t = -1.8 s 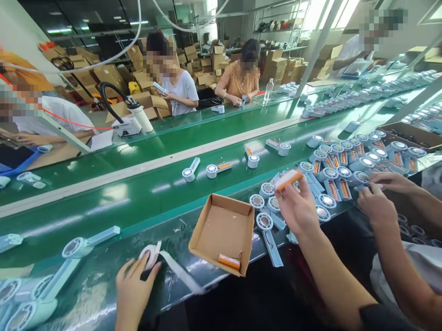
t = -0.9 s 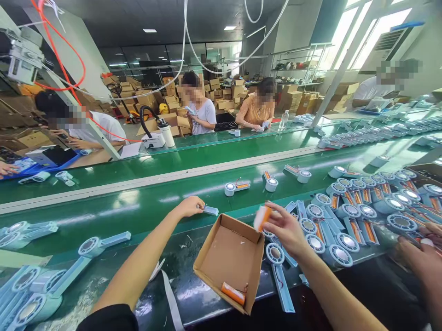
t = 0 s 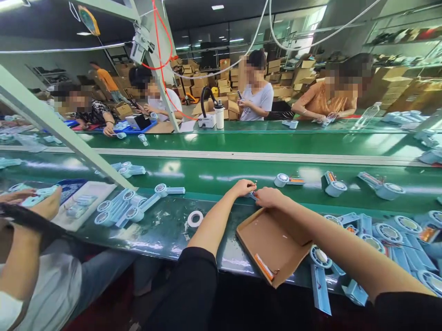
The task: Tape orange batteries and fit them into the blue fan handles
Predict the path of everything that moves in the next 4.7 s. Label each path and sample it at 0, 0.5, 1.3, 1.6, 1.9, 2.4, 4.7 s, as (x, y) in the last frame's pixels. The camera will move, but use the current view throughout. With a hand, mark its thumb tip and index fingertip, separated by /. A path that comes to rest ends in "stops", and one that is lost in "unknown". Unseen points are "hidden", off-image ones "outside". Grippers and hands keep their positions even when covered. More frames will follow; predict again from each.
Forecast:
blue fan handle: (253, 194) (266, 181) (285, 187) stops
orange battery: (264, 267) (264, 267) (264, 267) (264, 267) (256, 256) (262, 224) (309, 202)
white tape roll: (195, 219) (195, 219) (217, 239) (200, 232) (219, 242) (237, 252) (200, 234)
left hand: (258, 188)/(256, 189) (222, 203)/(222, 204) (214, 252)/(218, 244) (200, 247)/(202, 238) (213, 253)/(222, 246) (228, 258)/(239, 258) unknown
right hand: (256, 202)/(256, 202) (264, 178)/(265, 176) (229, 266)/(232, 270) (249, 309)/(252, 312) (257, 260)/(255, 255) (261, 236)/(255, 217) (298, 200)/(312, 192)

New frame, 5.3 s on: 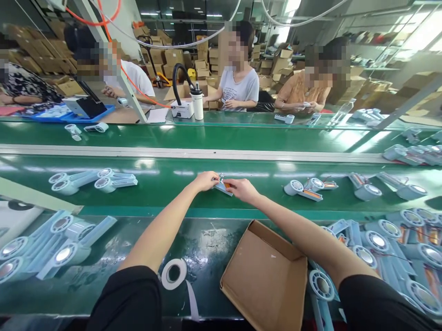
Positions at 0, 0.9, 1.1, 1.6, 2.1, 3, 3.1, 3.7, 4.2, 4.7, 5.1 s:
orange battery: (228, 186) (234, 185) (235, 185) (237, 185) (244, 185) (254, 186) (254, 186) (259, 186) (264, 186) (268, 186) (272, 187)
blue fan handle: (222, 187) (228, 186) (232, 187) (235, 186) (241, 187) (249, 186) (250, 186) (255, 186) (259, 187) (260, 185) (268, 187)
left hand: (223, 184)/(220, 181) (231, 179)/(229, 176) (232, 179)/(228, 176) (236, 180)/(233, 176) (240, 180)/(236, 177) (247, 180)/(243, 178) (247, 180)/(243, 178) (252, 180)/(247, 178) (257, 180)/(251, 178) (260, 182)/(255, 178) (264, 183)/(259, 178)
right hand: (228, 190)/(221, 183) (229, 186)/(226, 183) (231, 183)/(229, 185) (238, 178)/(235, 181) (238, 179)/(236, 177) (245, 179)/(245, 182) (246, 180)/(245, 184) (248, 179)/(252, 183) (257, 181)/(256, 181) (257, 188)/(255, 188) (264, 186)/(262, 187)

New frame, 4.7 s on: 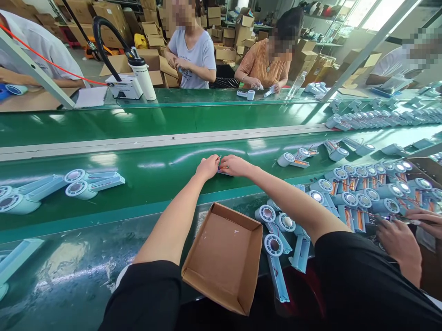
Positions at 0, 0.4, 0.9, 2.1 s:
orange battery: (228, 169) (232, 169) hidden (239, 167)
blue fan handle: (220, 168) (227, 170) (226, 168) (233, 166)
blue fan handle: (93, 186) (93, 186) (93, 186) (112, 190)
blue fan handle: (26, 196) (26, 196) (26, 196) (64, 198)
left hand: (222, 166)/(217, 162) (225, 166)/(221, 162) (229, 164)/(225, 160) (76, 208)/(71, 188)
right hand: (219, 171)/(218, 172) (225, 169)/(225, 170) (225, 174)/(225, 172) (133, 192)/(127, 182)

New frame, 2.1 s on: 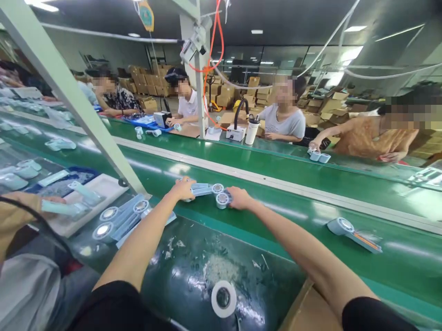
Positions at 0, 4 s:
left hand: (195, 200)/(197, 185) outside
right hand: (228, 207)/(225, 197) outside

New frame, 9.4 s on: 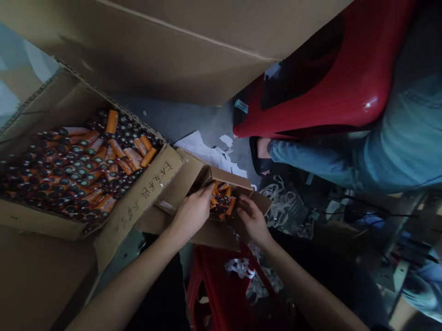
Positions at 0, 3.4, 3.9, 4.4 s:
bunch of orange batteries: hidden (105, 162) (63, 167) (221, 203)
left hand: (206, 198)/(215, 187) (84, 164)/(118, 155) (59, 182)/(70, 166) (211, 224)/(215, 196)
right hand: (235, 208)/(238, 199) (79, 155)/(99, 145) (100, 160)/(102, 146) (225, 224)/(232, 203)

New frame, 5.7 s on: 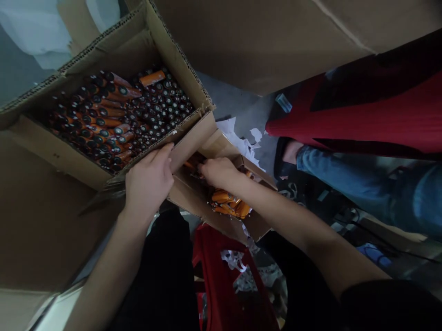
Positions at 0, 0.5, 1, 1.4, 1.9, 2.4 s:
cardboard carton of batteries: (114, 115) (119, 115) (120, 126) stops
left hand: (168, 159)/(172, 144) (165, 155)/(166, 143) (178, 168)/(174, 184) (130, 121)/(107, 102) (127, 114)/(103, 92) (124, 124)/(113, 98)
right hand: (206, 172)/(204, 174) (202, 167)/(205, 166) (166, 122)/(168, 126) (130, 79)/(126, 74) (137, 114)/(117, 81) (133, 114)/(116, 94)

